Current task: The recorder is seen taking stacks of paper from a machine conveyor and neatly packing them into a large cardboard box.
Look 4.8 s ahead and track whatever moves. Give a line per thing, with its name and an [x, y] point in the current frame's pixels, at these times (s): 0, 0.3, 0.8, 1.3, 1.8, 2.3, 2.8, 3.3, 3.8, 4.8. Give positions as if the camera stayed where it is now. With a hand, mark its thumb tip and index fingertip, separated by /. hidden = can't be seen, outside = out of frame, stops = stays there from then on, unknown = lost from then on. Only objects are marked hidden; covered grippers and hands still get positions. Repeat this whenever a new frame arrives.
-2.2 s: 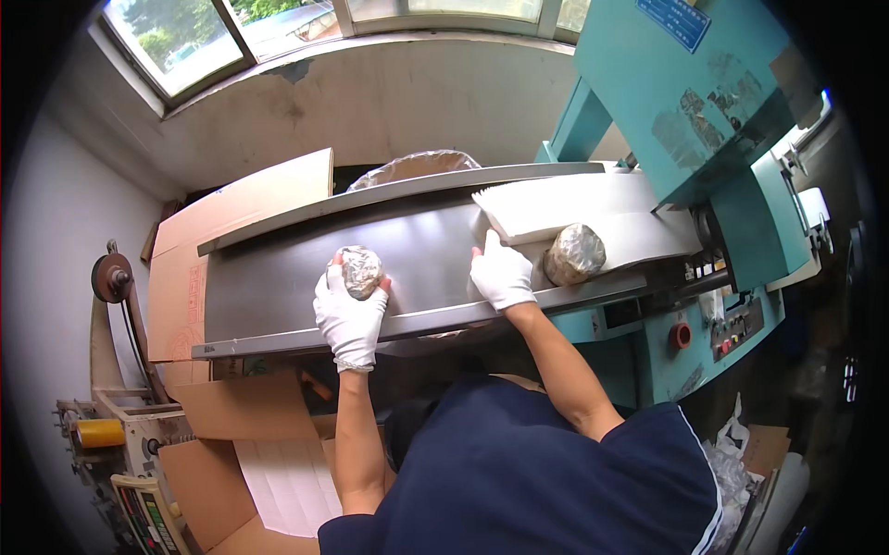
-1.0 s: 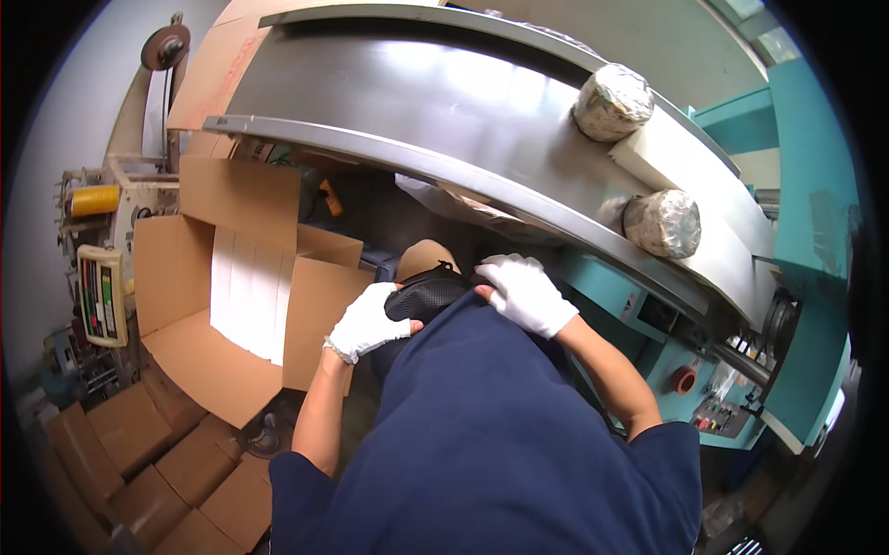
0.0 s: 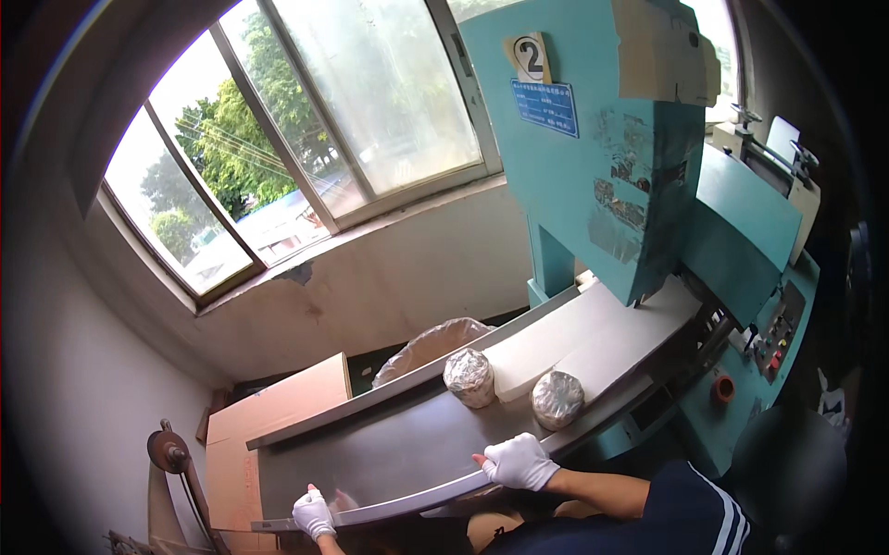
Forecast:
left hand: [309, 485]/[320, 503] [296, 488]/[306, 504] [298, 492]/[304, 507] [295, 487]/[294, 501] [299, 488]/[306, 504] [303, 488]/[310, 500] [302, 489]/[311, 499] [304, 487]/[319, 500] [300, 487]/[311, 497] [340, 472]/[349, 484]
right hand: [476, 458]/[500, 464] [471, 456]/[494, 463] [469, 457]/[493, 465] [465, 454]/[485, 462] [469, 455]/[491, 462] [478, 447]/[503, 452] [479, 446]/[503, 451] [484, 445]/[508, 451] [480, 448]/[496, 453] [417, 482]/[431, 480]

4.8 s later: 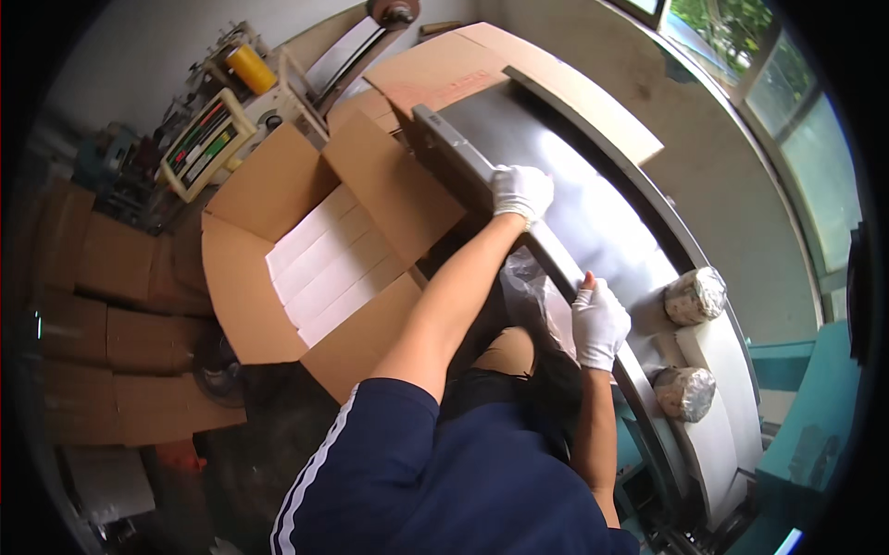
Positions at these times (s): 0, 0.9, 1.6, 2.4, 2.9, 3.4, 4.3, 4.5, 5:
left hand: [549, 178]/[534, 189] [559, 186]/[545, 200] [561, 189]/[548, 201] [563, 189]/[550, 202] [566, 189]/[553, 202] [566, 189]/[553, 203] [410, 315]/[386, 304] [413, 308]/[396, 301] [355, 239]/[334, 230]

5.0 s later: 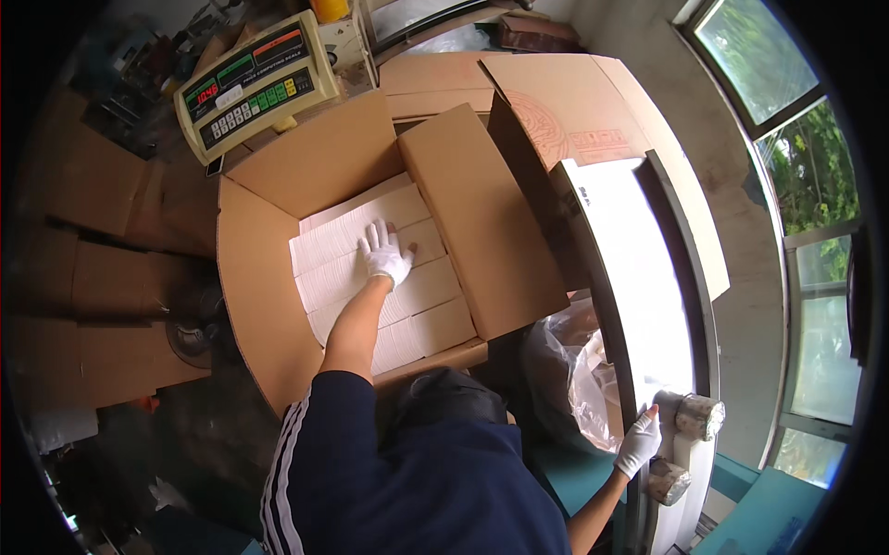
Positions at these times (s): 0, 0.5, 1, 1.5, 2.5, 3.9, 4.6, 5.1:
foil-wrapped cylindrical weight: [668, 483] [668, 483] [668, 483] [668, 464] [670, 440] [676, 449] [672, 403] [671, 409]
white paper napkin: hidden hidden hidden hidden hidden [552, 425] [486, 390] [486, 390]
left hand: [409, 244]/[385, 223] [388, 241]/[382, 219] [589, 283]/[593, 256] [646, 474]/[690, 447] [651, 451]/[688, 420] [661, 437]/[664, 423] [654, 423]/[682, 391] [653, 428]/[679, 397]
right hand: [656, 406]/[647, 410] [644, 382]/[633, 392] [630, 407]/[643, 406] [637, 485]/[646, 490] [651, 467]/[663, 471] [644, 498]/[644, 498] [649, 444]/[648, 444] [640, 455]/[653, 457]

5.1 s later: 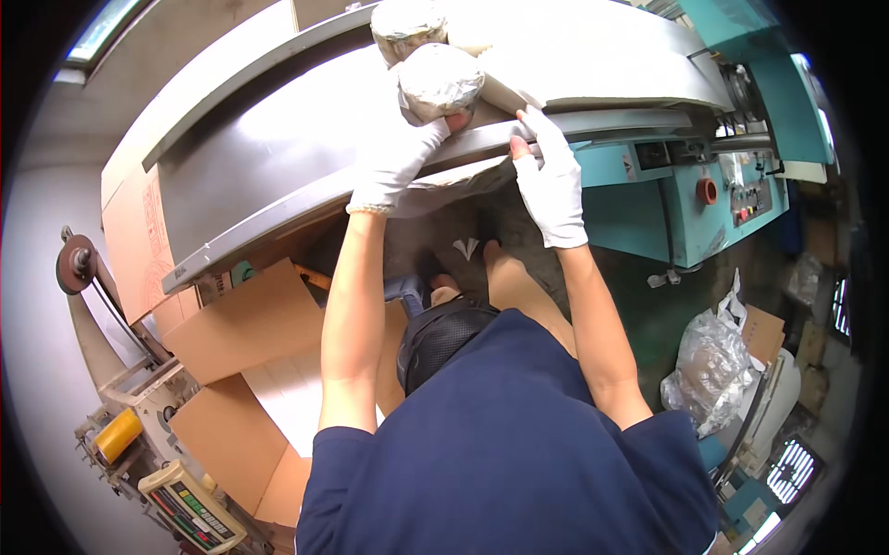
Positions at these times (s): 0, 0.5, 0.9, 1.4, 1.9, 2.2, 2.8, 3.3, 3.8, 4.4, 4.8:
foil-wrapped cylindrical weight: [439, 85] [488, 84] [474, 76] stops
white paper napkin: [465, 248] [465, 248] [465, 248] [465, 248] [441, 315] [550, 277] [620, 188] [562, 203] [639, 222] [607, 239] [636, 237]
left hand: [463, 121]/[420, 72] [478, 107]/[427, 67] [549, 323]/[541, 329] [555, 366]/[550, 369] [518, 343]/[503, 335] [491, 277]/[465, 272] [531, 211]/[523, 209] [531, 214]/[487, 189] [559, 221]/[554, 211] [534, 226]/[530, 212] [550, 231]/[537, 192]
right hand: [514, 136]/[524, 110] [518, 167]/[513, 154] [523, 274]/[516, 261] [465, 274]/[470, 258] [480, 294]/[478, 292] [538, 259]/[524, 243] [565, 205]/[570, 177] [557, 210]/[561, 201] [670, 218]/[648, 200] [652, 217]/[652, 195] [613, 234]/[620, 212]

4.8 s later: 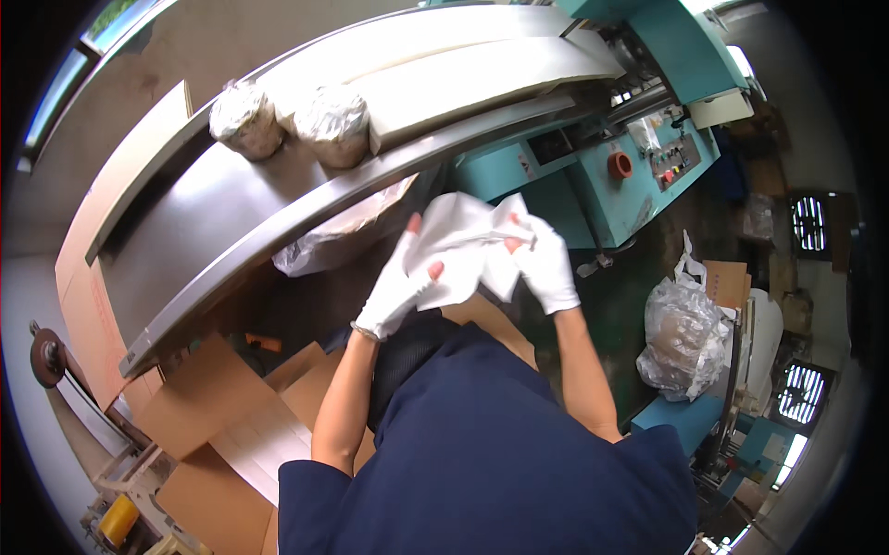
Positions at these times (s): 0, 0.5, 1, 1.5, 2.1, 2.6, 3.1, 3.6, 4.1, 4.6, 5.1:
white paper napkin: hidden hidden hidden [538, 81] [536, 67] [571, 143] [610, 201] [677, 275] [723, 317] [735, 233] [705, 148]
left hand: [439, 257]/[424, 222] [425, 222]/[426, 217] [544, 97]/[550, 82] [527, 98]/[539, 86] [531, 100]/[538, 87] [565, 126]/[546, 134] [588, 187]/[583, 196] [666, 265]/[654, 266] [718, 313]/[710, 307] [734, 231]/[724, 230] [707, 157]/[699, 153]
right hand: [511, 241]/[514, 217] [518, 223]/[517, 214] [557, 94]/[565, 77] [546, 97]/[553, 88] [555, 93]/[558, 87] [606, 157]/[606, 157] [642, 218]/[649, 204] [699, 288]/[702, 277] [736, 328]/[736, 322] [752, 251]/[745, 249] [720, 74]/[713, 70]

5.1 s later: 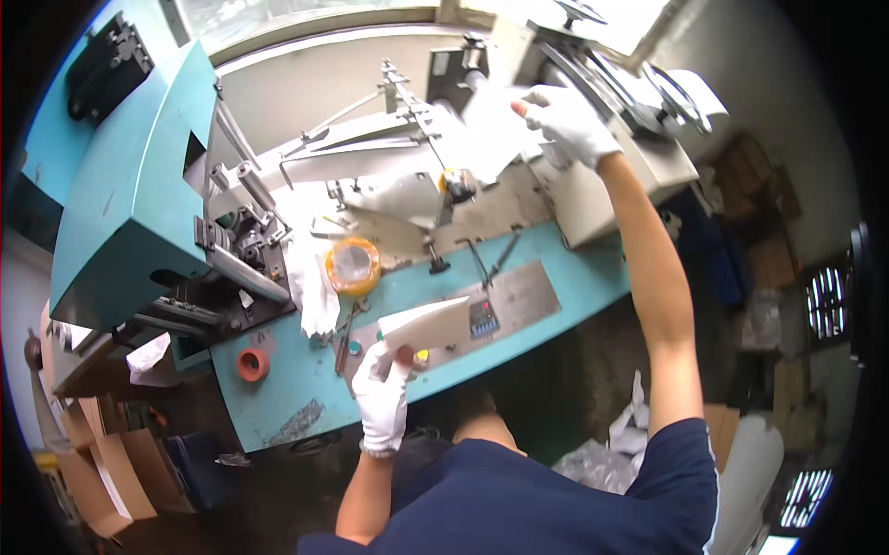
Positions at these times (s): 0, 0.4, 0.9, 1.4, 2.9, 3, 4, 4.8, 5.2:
white paper napkin: [425, 323] [404, 317] [411, 301] [407, 305] [331, 360] [325, 360] [329, 300] [272, 381] [272, 391]
metal hex key: [476, 258] [476, 258] [476, 258] [476, 258] [476, 258] [476, 258] [529, 255] [489, 249] [489, 249]
left hand: [408, 350]/[405, 340] [403, 333]/[396, 336] [414, 316]/[404, 319] [411, 320]/[402, 323] [340, 377]/[334, 374] [332, 379]/[328, 377] [325, 319]/[320, 314] [281, 411]/[278, 407] [279, 412]/[276, 407]
right hand: [512, 105]/[517, 105] [451, 40]/[473, 45] [460, 49]/[471, 41] [459, 48]/[459, 42] [495, 177]/[497, 182] [502, 207]/[505, 210] [559, 257]/[528, 257] [349, 373]/[346, 367] [357, 354]/[357, 357]

